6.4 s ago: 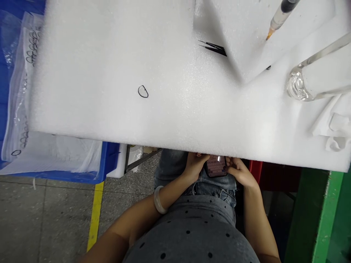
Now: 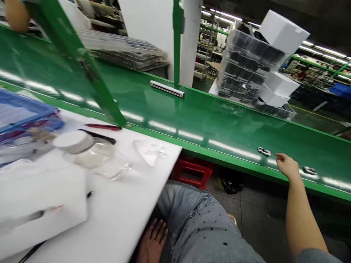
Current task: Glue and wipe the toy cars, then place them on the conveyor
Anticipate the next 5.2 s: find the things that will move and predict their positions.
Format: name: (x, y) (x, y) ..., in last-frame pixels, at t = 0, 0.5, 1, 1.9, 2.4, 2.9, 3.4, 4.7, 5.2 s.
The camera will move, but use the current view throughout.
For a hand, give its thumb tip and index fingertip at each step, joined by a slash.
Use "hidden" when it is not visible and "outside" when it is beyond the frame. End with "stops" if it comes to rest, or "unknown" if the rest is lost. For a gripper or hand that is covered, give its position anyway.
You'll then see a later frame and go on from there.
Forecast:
black and white toy car: (264, 151) (266, 152) (203, 185) outside outside (3, 234) (125, 171) outside outside
clear plastic bottle with white cap: (93, 155) (93, 155) (93, 155) (88, 145) (75, 150) (91, 146) (80, 131) outside outside
small white foam block: (41, 201) (41, 201) (41, 201) (41, 201) (41, 201) (50, 189) (79, 164) outside outside
glue syringe with orange tip: (27, 218) (27, 218) (27, 218) (27, 218) (27, 218) (27, 218) hidden hidden (40, 218)
right hand: (276, 159)/(273, 154) (265, 153)/(265, 149) (216, 185)/(208, 180) (85, 169)/(93, 139) (76, 149)/(49, 145) (24, 165)/(18, 144) (49, 146)/(48, 116) outside (21, 251)/(24, 254)

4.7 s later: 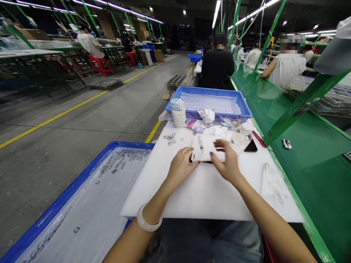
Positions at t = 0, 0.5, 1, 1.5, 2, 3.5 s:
black and white toy car: (191, 157) (191, 154) (209, 186) (208, 192) (215, 196) (213, 197)
black and white toy car: (286, 144) (286, 144) (286, 144) (286, 144) (286, 144) (248, 170)
glue syringe with orange tip: hidden (225, 164) (231, 178) (252, 197) (281, 222) (258, 180)
left hand: (195, 160)/(193, 158) (197, 157)/(193, 156) (213, 176)/(212, 184) (204, 203)/(210, 187) (213, 206)/(219, 189) (213, 207)/(216, 190)
right hand: (213, 153)/(215, 144) (216, 168)/(213, 169) (224, 174)/(221, 177) (236, 182)/(246, 196) (257, 195)/(262, 209) (254, 177)/(253, 171)

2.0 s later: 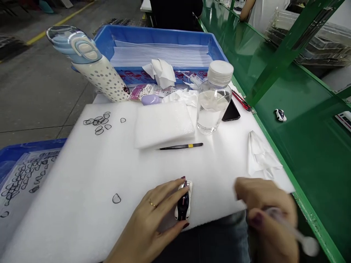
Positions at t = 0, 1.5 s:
black and white toy car: (280, 115) (231, 145)
glue syringe with orange tip: (285, 225) (244, 154)
right hand: (249, 204)/(257, 217) (239, 153)/(238, 144)

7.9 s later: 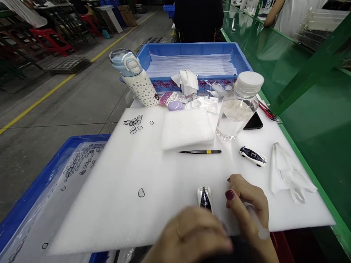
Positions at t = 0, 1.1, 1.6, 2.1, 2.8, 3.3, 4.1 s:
black and white toy car: (205, 200) (211, 210) (209, 208) (209, 208) (211, 207) (206, 204) (206, 202)
glue syringe with orange tip: (253, 217) (293, 217) (265, 204) (262, 216) (255, 233) (180, 129) (180, 129)
white wiping cloth: (291, 174) (291, 174) (291, 174) (291, 174) (291, 174) (291, 174) (301, 180)
left hand: (214, 249)/(215, 217) (214, 217)/(213, 191) (218, 213)/(211, 188) (218, 213)/(211, 189) (216, 214)/(212, 191) (206, 210)/(211, 193) (205, 209)/(212, 193)
right hand: (229, 190)/(234, 212) (272, 209)/(264, 221) (311, 212)/(254, 223) (273, 211)/(254, 229) unknown

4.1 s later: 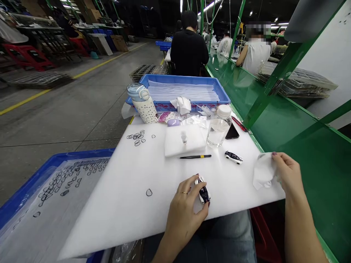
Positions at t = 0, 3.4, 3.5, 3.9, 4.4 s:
white wiping cloth: (264, 170) (218, 184) (216, 189) (217, 188) (199, 200)
small black-rimmed window piece: (149, 192) hidden (149, 192) (190, 196) (191, 201)
right hand: (275, 155)/(275, 160) (212, 184)/(215, 190) (211, 187)/(211, 192) (219, 187)/(215, 188) (198, 205)/(188, 203)

